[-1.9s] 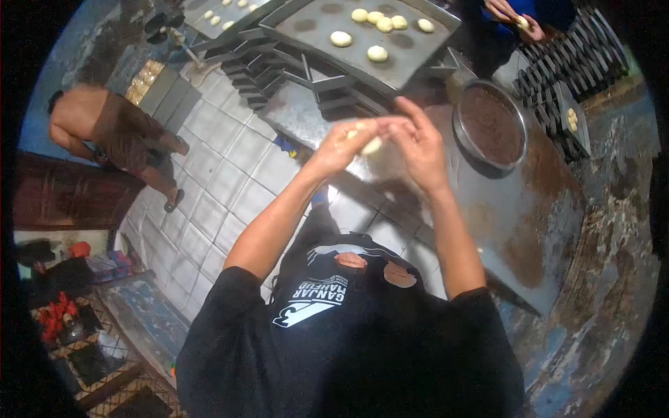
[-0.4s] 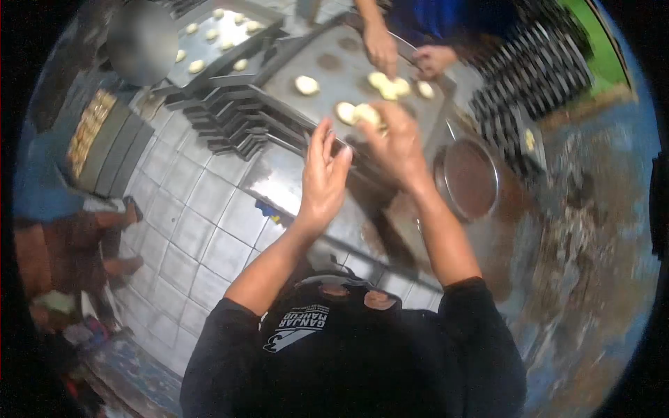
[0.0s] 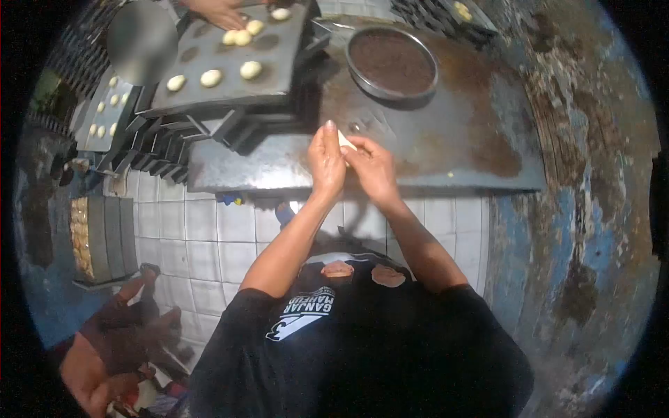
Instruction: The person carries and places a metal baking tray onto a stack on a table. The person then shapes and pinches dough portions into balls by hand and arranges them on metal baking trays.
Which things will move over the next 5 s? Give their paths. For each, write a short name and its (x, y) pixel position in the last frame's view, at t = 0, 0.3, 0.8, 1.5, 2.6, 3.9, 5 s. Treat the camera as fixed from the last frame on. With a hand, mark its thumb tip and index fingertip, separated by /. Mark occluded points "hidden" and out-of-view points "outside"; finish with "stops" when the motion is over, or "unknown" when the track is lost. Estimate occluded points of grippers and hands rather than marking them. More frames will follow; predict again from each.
metal spoon: (361, 132) (361, 132) (360, 108) (363, 73) (392, 129) stops
pale dough ball: (345, 141) (362, 177) (346, 98) (355, 61) (413, 164) (339, 141) (215, 49)
left hand: (326, 124)/(339, 140) (356, 185)/(348, 177) (355, 115)/(346, 95) (363, 65)/(352, 57) (433, 165)/(428, 146) (358, 126)/(361, 127) (146, 107)/(141, 93)
right hand: (343, 152)/(342, 142) (366, 172)/(366, 161) (368, 114)/(368, 115) (369, 82)/(369, 79) (422, 165)/(415, 156) (371, 107)/(368, 84) (203, 36)/(209, 32)

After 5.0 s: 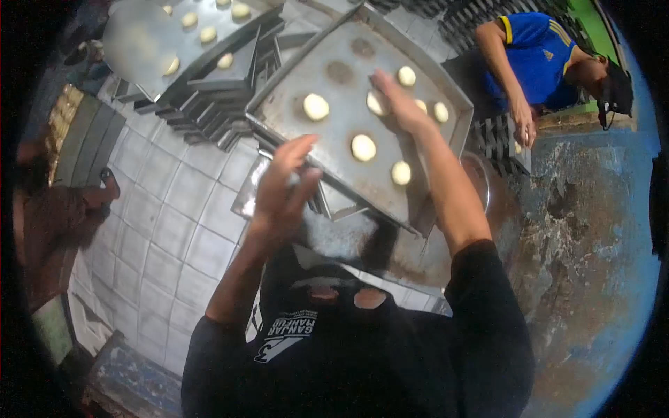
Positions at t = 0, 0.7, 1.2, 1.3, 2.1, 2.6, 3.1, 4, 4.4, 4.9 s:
metal spoon: (437, 256) (437, 256) (437, 256) (437, 256) (451, 218) (434, 226) (429, 240) stops
pale dough ball: hidden (476, 239) (435, 296) (420, 283) (438, 215) (440, 219) (442, 272) (407, 311) (439, 307) (448, 288)
left hand: (312, 169)/(311, 135) (484, 236)/(478, 231) (444, 289)/(441, 278) (418, 292)/(415, 279) (446, 222)/(448, 209) (442, 220)/(444, 210) (442, 278)/(441, 263) (417, 320)/(406, 322) (451, 310)/(444, 290) (445, 272)/(456, 258)
right hand: (384, 83)/(381, 73) (485, 251)/(492, 242) (449, 299)/(449, 292) (427, 294)/(429, 288) (458, 222)/(457, 225) (447, 248)/(447, 242) (451, 290)/(458, 277) (452, 297)/(450, 291) (463, 294)/(465, 285) (439, 296)/(460, 282)

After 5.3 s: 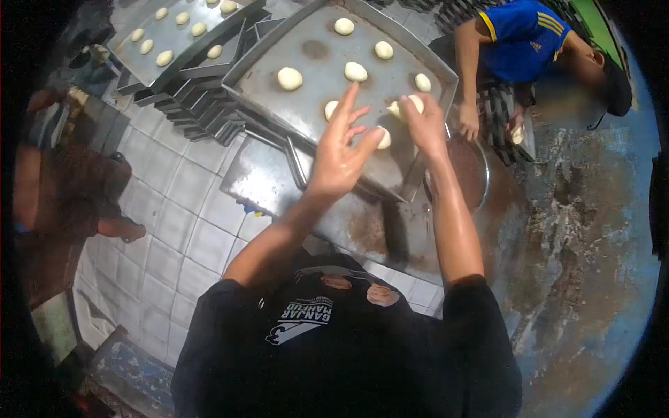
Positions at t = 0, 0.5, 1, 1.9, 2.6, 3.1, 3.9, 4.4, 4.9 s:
metal baking tray: (345, 92) (345, 92) (345, 92) (349, 85) (372, 51) (352, 82) (183, 24) stops
metal spoon: (427, 222) (427, 222) (427, 222) (427, 222) (427, 222) (427, 222) (427, 222) (425, 217) (442, 190)
pale dough ball: hidden hidden hidden hidden hidden (386, 255) (425, 301) (423, 232) (430, 187)
left hand: (376, 128)/(361, 90) (310, 128)/(311, 97) (393, 197)/(395, 166) (323, 149)/(324, 133) (402, 81)/(383, 58) (337, 157)/(330, 148) (434, 286)/(431, 275) (427, 246)/(428, 226) (433, 197)/(432, 183)
right hand: (402, 99)/(410, 101) (403, 73)/(406, 76) (408, 233)/(398, 232) (432, 215)/(431, 219) (342, 93)/(344, 96) (393, 259)/(396, 247) (433, 306)/(435, 295) (436, 227)/(436, 225) (450, 192)/(448, 193)

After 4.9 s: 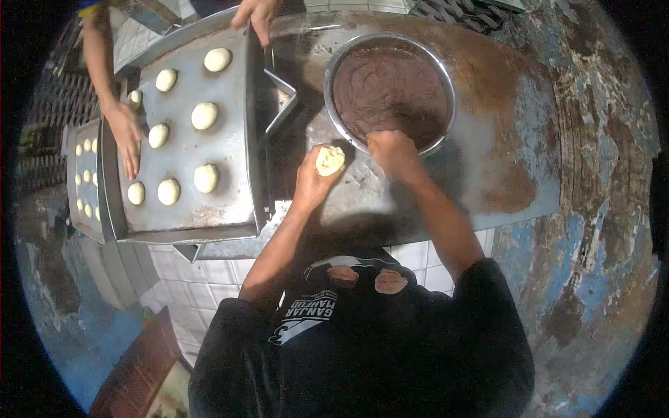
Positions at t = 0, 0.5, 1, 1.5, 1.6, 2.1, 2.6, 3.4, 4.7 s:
metal spoon: (373, 136) (358, 177) (371, 204) stops
pale dough ball: (330, 160) (344, 167) (369, 253) (393, 288) (391, 292) (388, 293) (278, 280) (186, 209) (182, 201)
pale dough ball: hidden hidden (155, 146) (155, 146) (155, 146) (155, 146) (155, 146) (155, 146) (362, 235)
left hand: (342, 169)/(331, 151) (346, 170)/(337, 158) (388, 255)/(371, 234) (408, 296)/(403, 278) (403, 293)/(396, 278) (402, 293)/(396, 279) (268, 290)/(278, 263) (162, 294)/(151, 286) (361, 261)/(354, 247)
right hand: (370, 143)/(375, 141) (368, 212)/(365, 197) (389, 278)/(381, 269) (401, 288)/(397, 283) (400, 297)/(398, 292) (457, 223)/(469, 219) (275, 325)/(265, 308) (182, 220)/(167, 210) (374, 270)/(374, 259)

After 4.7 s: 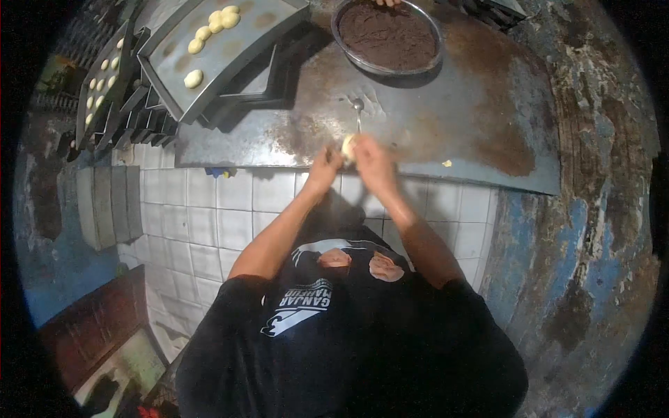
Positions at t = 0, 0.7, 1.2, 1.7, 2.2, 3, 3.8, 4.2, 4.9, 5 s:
metal spoon: (359, 115) (364, 56) (347, 49) (365, 93) (350, 117) stops
pale dough ball: (349, 148) (320, 70) (333, 50) (349, 108) (381, 130) (360, 183) (197, 95) (174, 64) stops
pale dough ball: (195, 46) (195, 46) (195, 46) (195, 46) (195, 46) (195, 46) (195, 46) (192, 47) (186, 49) (177, 68)
left hand: (342, 153)/(338, 144) (332, 63)/(327, 48) (342, 40)/(329, 28) (361, 122)/(358, 91) (409, 131)/(413, 130) (380, 174)/(378, 187) (151, 102)/(176, 79) (128, 114)/(126, 110) (143, 133)/(146, 123) (153, 116)/(158, 106)
right hand: (354, 149)/(355, 140) (364, 66)/(365, 63) (352, 52)/(351, 50) (364, 97)/(370, 86) (408, 143)/(412, 129) (444, 161)/(449, 160) (175, 113)/(186, 92) (162, 68)/(165, 56) (181, 54)/(194, 48) (177, 70)/(188, 64)

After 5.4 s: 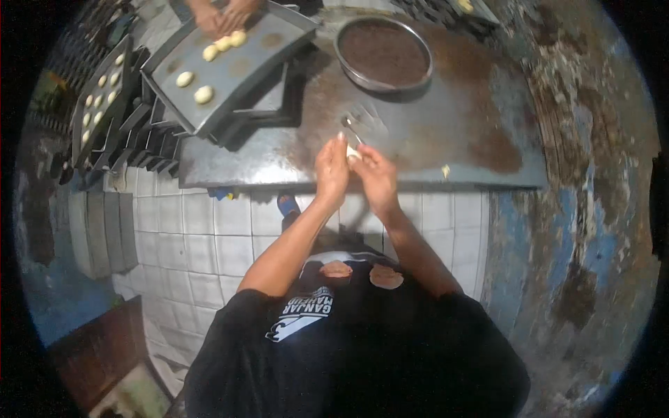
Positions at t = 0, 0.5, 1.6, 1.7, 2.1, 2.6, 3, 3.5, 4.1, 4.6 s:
metal spoon: (353, 131) (353, 131) (351, 84) (353, 94) (363, 124) (363, 124) (363, 124) (363, 124) (363, 124) hidden
pale dough ball: (352, 154) (341, 172) (347, 56) (347, 72) (376, 130) (401, 165) (344, 156) (174, 97) (156, 68) (133, 63)
pale dough ball: (210, 52) (210, 52) (210, 52) (210, 52) (210, 52) (210, 52) (210, 52) (210, 52) (210, 52) (230, 70)
left hand: (341, 137)/(349, 151) (352, 177)/(349, 169) (351, 63)/(340, 51) (344, 78)/(337, 68) (384, 146)/(371, 126) (414, 159)/(407, 144) (341, 133)/(352, 133) (159, 113)/(153, 111) (145, 209)/(144, 208) (185, 71)/(199, 65)
right hand: (352, 159)/(355, 147) (352, 156)/(350, 153) (362, 86)/(363, 77) (366, 99)/(365, 90) (384, 127)/(381, 114) (408, 159)/(410, 146) (368, 138)/(370, 116) (175, 88)/(180, 93) (156, 57)/(162, 54) (190, 64)/(189, 50)

